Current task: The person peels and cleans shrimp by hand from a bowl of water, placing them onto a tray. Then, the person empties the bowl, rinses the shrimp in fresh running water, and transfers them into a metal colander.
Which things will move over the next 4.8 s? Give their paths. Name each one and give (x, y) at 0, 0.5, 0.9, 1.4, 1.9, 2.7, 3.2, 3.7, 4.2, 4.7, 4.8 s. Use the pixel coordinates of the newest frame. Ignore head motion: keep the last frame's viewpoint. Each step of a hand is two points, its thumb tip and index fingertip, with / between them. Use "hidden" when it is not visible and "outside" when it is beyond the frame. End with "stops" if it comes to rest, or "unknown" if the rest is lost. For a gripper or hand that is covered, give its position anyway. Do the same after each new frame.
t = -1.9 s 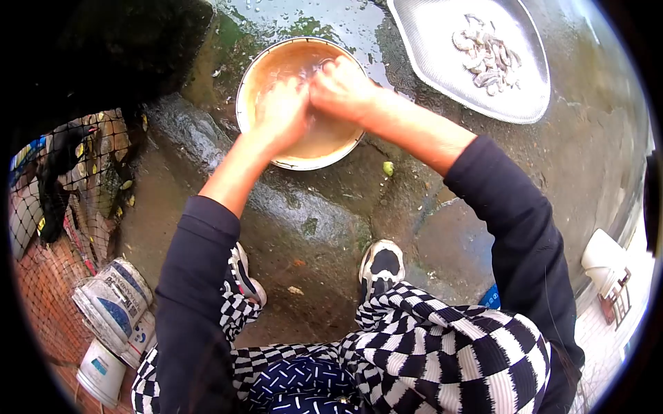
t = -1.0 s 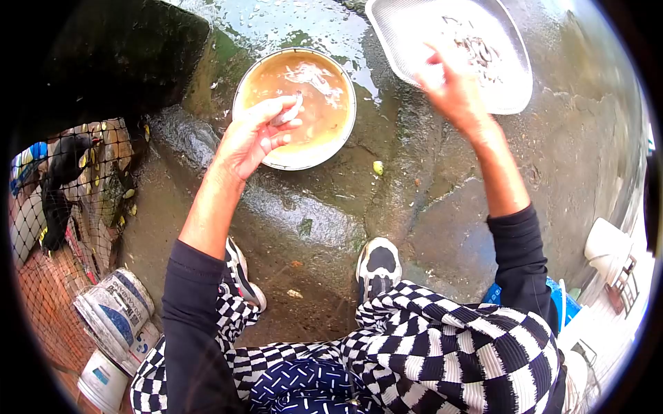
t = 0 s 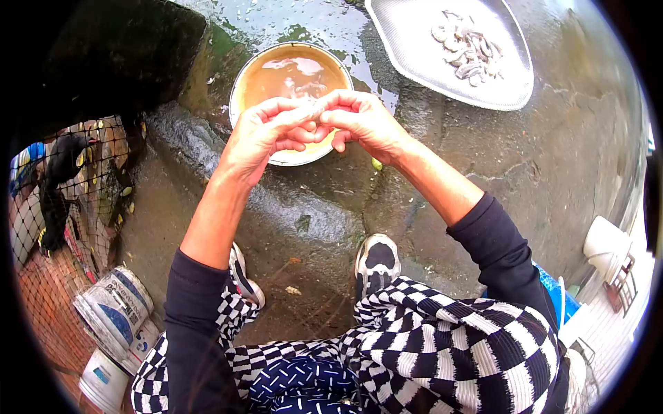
small grey shrimp: (314, 115) (326, 93) (336, 76) (349, 56) hidden hidden hidden hidden hidden hidden hidden
small grey shrimp: hidden hidden hidden (274, 100) (310, 101) (314, 115) (328, 83) (459, 54) hidden hidden hidden
small grey shrimp: hidden hidden hidden hidden hidden hidden hidden (278, 109) (301, 109) (315, 126) (315, 130)
left hand: (302, 110)/(309, 107) (290, 117)/(291, 92) (281, 120)/(289, 113) (262, 106)/(265, 102) (292, 119)/(296, 105) (300, 117)/(303, 108) (317, 95)/(314, 70) (286, 108)/(289, 99) (297, 107)/(302, 95) (308, 121)/(310, 114) (309, 120)/(309, 115)
right hand: (323, 115)/(317, 115) (312, 95)/(309, 86) (310, 118)/(309, 116) (359, 60)/(358, 51) (321, 110)/(316, 107) (320, 119)/(312, 115) (336, 85)/(333, 83) (458, 53)/(458, 37) (321, 107)/(314, 100) (318, 123)/(315, 123) (319, 123)/(316, 123)

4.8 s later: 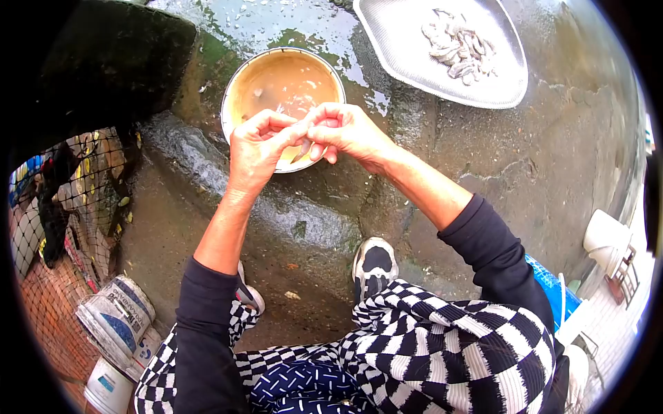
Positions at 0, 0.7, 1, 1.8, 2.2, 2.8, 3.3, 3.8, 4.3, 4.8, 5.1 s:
small grey shrimp: (306, 138) (319, 131) (359, 93) hidden hidden hidden hidden hidden hidden hidden hidden
small grey shrimp: hidden hidden (275, 131) (298, 134) (317, 125) (319, 131) (318, 135) (301, 103) (296, 101) (291, 100) hidden
left hand: (299, 128)/(299, 123) (310, 118)/(313, 97) (283, 112)/(284, 104) (292, 129)/(295, 108) (285, 124)/(296, 114) (309, 133)/(309, 125) (309, 138)/(309, 127) (271, 100)/(268, 80) (264, 129)/(269, 125) (264, 124)/(263, 100) (263, 127)/(266, 108)
right hand: (310, 131)/(306, 130) (336, 120)/(323, 117) (380, 76)/(369, 70) (312, 141)/(301, 123) (322, 139)/(312, 130) (316, 132)/(309, 140) (313, 139)/(309, 149) (312, 111)/(302, 110) (299, 115)/(306, 104) (312, 101)/(308, 93) (432, 55)/(431, 39)

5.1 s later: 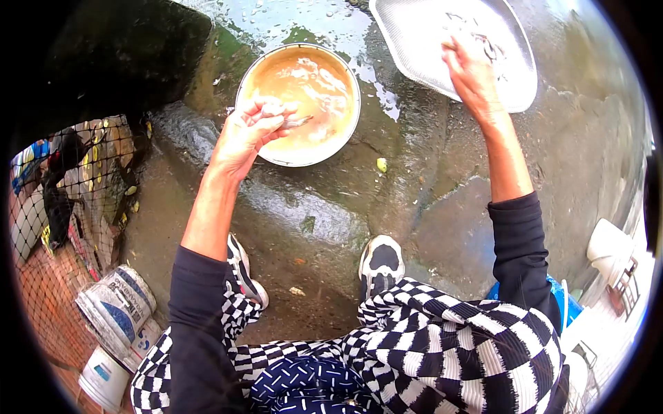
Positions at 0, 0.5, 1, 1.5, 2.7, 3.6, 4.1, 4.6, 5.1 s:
small grey shrimp: (282, 115) (281, 110) (333, 62) (405, 12) hidden hidden hidden hidden hidden
small grey shrimp: hidden hidden hidden hidden (285, 106) (313, 109) (327, 113) (328, 110) (397, 70)
left hand: (279, 119)/(282, 101) (279, 113)/(281, 94) (288, 95)/(302, 81) (402, 19)/outside (290, 105)/(299, 95) (319, 124)/(319, 117) (318, 119)/(318, 113) (293, 111)/(296, 104) (283, 115)/(292, 102)
right hand: (445, 57)/(445, 41) (351, 106)/(350, 91) (380, 103)/(378, 95) (392, 116)/(389, 106) (348, 107)/(341, 101) (323, 119)/(316, 111) (335, 117)/(329, 110) (337, 107)/(334, 104) (325, 109)/(321, 108)

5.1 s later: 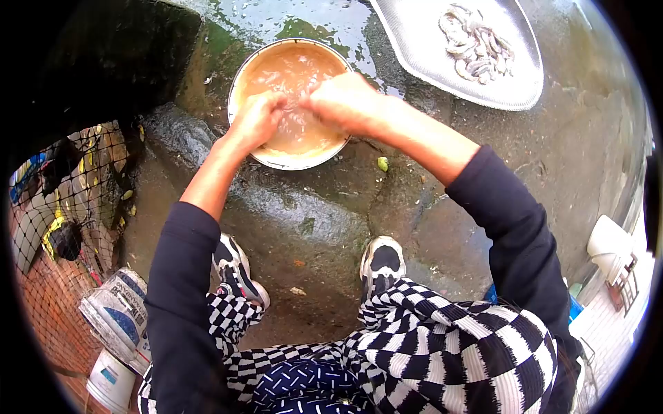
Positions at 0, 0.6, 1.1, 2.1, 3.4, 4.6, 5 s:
small grey shrimp: (400, 68) (473, 36) hidden hidden hidden hidden hidden
small grey shrimp: hidden hidden hidden (322, 105) (325, 116) (464, 52) hidden
small grey shrimp: hidden hidden hidden hidden hidden (282, 103) (332, 132)
left hand: (278, 115)/(287, 100) (295, 109)/(290, 87) (313, 119)/(313, 116) (310, 124)/(310, 113) (309, 120)/(308, 111) (285, 106)/(285, 98) (330, 135)/(336, 122)
right hand: (322, 109)/(318, 107) (474, 48)/(473, 30) (396, 85)/(388, 65) (339, 111)/(324, 107) (341, 115)/(327, 113) (459, 44)/(457, 27) (335, 126)/(333, 118)

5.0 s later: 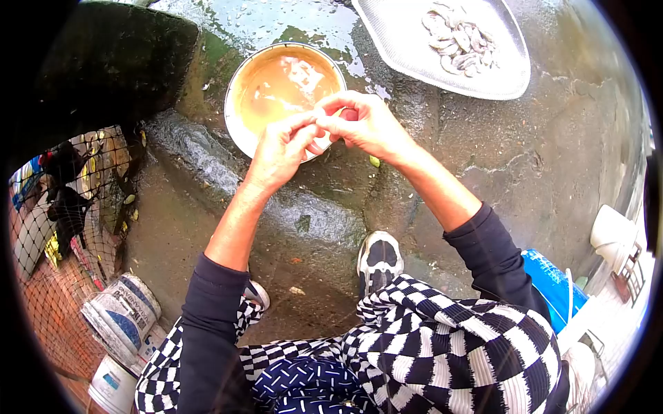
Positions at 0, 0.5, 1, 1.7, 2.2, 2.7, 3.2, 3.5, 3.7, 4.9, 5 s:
small grey shrimp: (320, 126) (343, 75) hidden hidden hidden hidden hidden hidden hidden hidden hidden
small handful of grey shrimp: hidden hidden hidden hidden (258, 105) (274, 114) (285, 116) (288, 117) (288, 121) (291, 125) (294, 124)
left hand: (318, 129)/(324, 118) (275, 109)/(269, 89) (290, 130)/(290, 108) (292, 147)/(299, 136) (251, 101)/(261, 88) (279, 116)/(273, 96) (279, 113)/(272, 93) (280, 109)/(275, 96) (284, 108)/(279, 99) (278, 110)/(282, 107) (288, 115)/(285, 110)
right hand: (322, 119)/(320, 113) (362, 74)/(358, 70) (363, 59)/(353, 41) (326, 85)/(317, 70) (313, 128)/(307, 120) (286, 119)/(288, 113) (295, 116)/(296, 111) (298, 113)/(296, 110) (297, 124)/(293, 118) stops

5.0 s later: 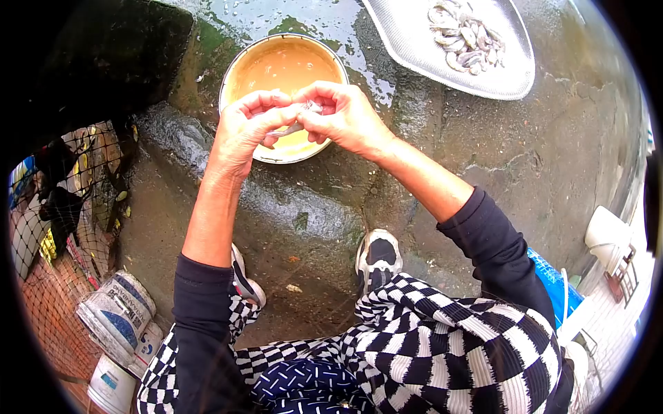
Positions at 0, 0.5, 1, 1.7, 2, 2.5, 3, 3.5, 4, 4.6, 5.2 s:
round enamel bowl: (284, 98) (284, 98) (284, 98) (284, 98) (284, 98) (284, 98) (284, 98) (284, 98) (284, 98) (283, 98) (195, 28)
small handful of grey shrimp: (295, 120) (296, 119) (294, 113) (302, 79) (297, 83) (288, 90) (315, 97) (460, 35) hidden hidden hidden
left hand: (289, 111)/(286, 104) (281, 114)/(281, 110) (253, 111)/(253, 103) (264, 90)/(268, 78) (265, 108)/(274, 102) (259, 97)/(269, 90) (305, 88)/(315, 79) (351, 37)/(351, 16) (294, 120)/(302, 99) (246, 135)/(249, 127) (220, 65)/(238, 45)
right hand: (297, 116)/(295, 110) (302, 121)/(298, 115) (310, 113)/(300, 96) (304, 90)/(303, 79) (307, 112)/(309, 111) (300, 98)/(292, 91) (328, 95)/(314, 95) (471, 41)/(460, 31) (491, 67)/(499, 49) (417, 88)/(408, 75) (489, 99)/(482, 85)

